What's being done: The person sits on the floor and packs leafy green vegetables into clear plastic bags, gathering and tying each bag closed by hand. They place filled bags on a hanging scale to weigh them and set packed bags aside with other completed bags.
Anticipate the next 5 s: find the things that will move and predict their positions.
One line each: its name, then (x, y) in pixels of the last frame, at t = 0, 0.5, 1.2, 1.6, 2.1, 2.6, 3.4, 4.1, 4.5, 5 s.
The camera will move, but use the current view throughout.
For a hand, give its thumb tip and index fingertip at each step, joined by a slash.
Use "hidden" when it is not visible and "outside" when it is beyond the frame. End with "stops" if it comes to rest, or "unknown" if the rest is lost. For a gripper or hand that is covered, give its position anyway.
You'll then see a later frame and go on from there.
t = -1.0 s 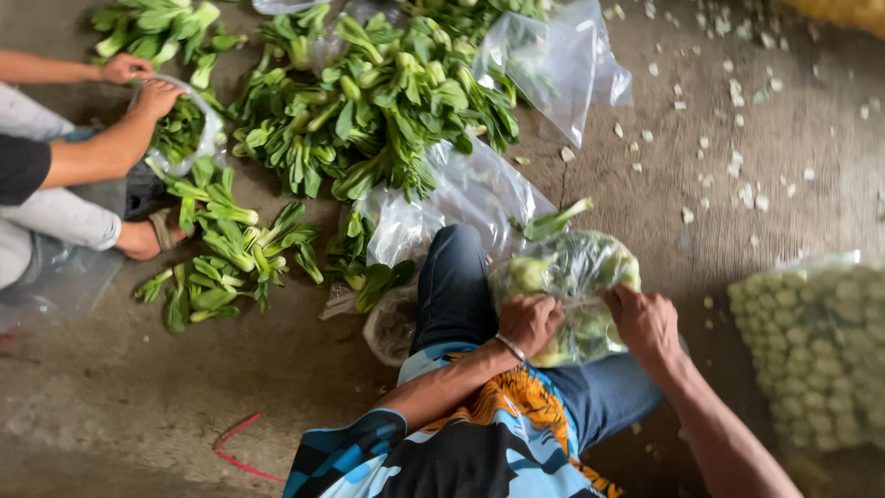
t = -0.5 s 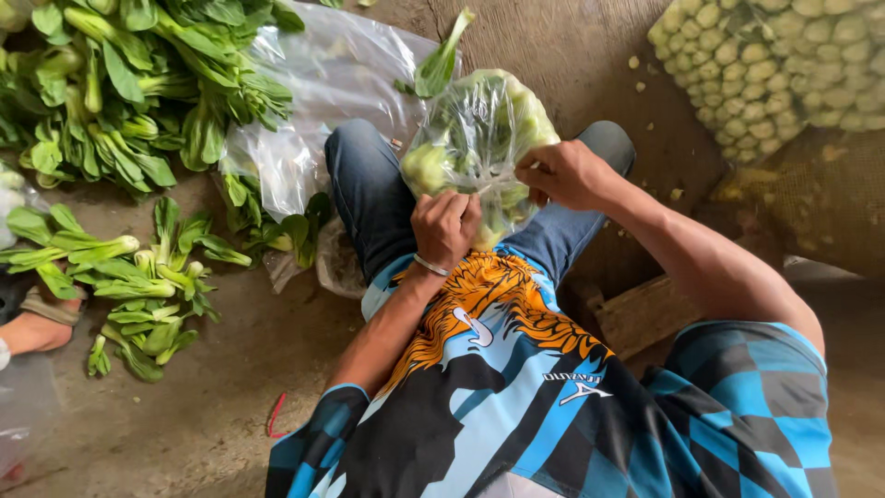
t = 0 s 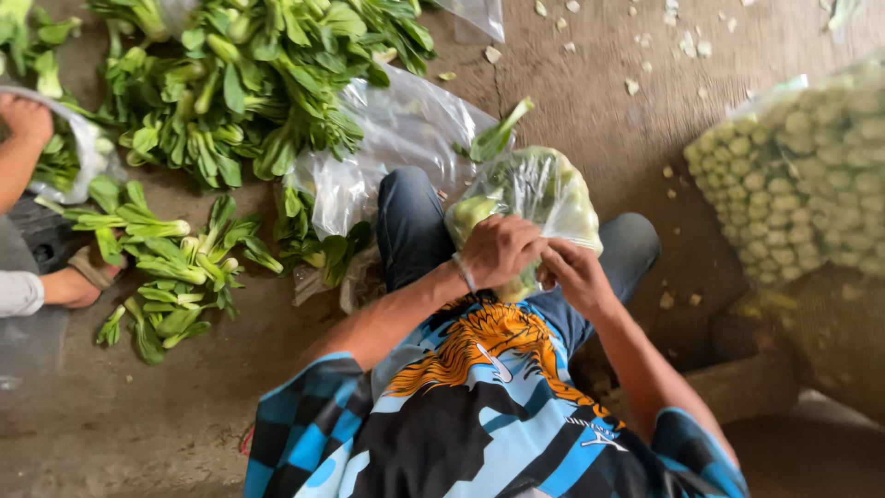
clear plastic bag filled with bok choy: (526, 214) (533, 214) (536, 220) (538, 219) (534, 220) (537, 218) (533, 216) (509, 224) (471, 241) (454, 266)
left hand: (544, 245)/(530, 249) (532, 238)/(551, 228) (537, 241)/(535, 237) (534, 242)/(536, 235) (528, 238)/(531, 232) (531, 254)/(530, 247) (526, 227)/(521, 227) (447, 229)/(432, 214) (354, 224)/(351, 225) (348, 270)/(330, 266)
right hand: (546, 252)/(532, 253) (542, 238)/(546, 242) (541, 249)/(550, 250) (538, 250)/(547, 239) (530, 255)/(522, 251) (538, 262)/(528, 252) (535, 248)/(536, 253) (582, 217)/(569, 205) (482, 293)/(513, 246) (507, 270)/(515, 258)

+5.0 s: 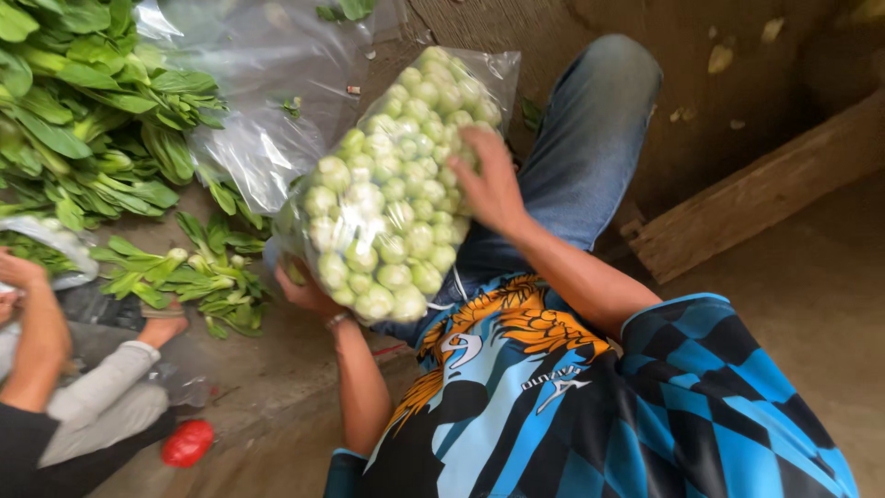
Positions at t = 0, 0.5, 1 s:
clear plastic bag filled with bok choy: (394, 187) (410, 195) (422, 197)
left hand: (296, 253)/(284, 249) (336, 273)/(325, 267) (352, 266)/(335, 257)
right hand: (447, 173)/(454, 144) (458, 135)/(460, 120) (462, 95)/(482, 106)

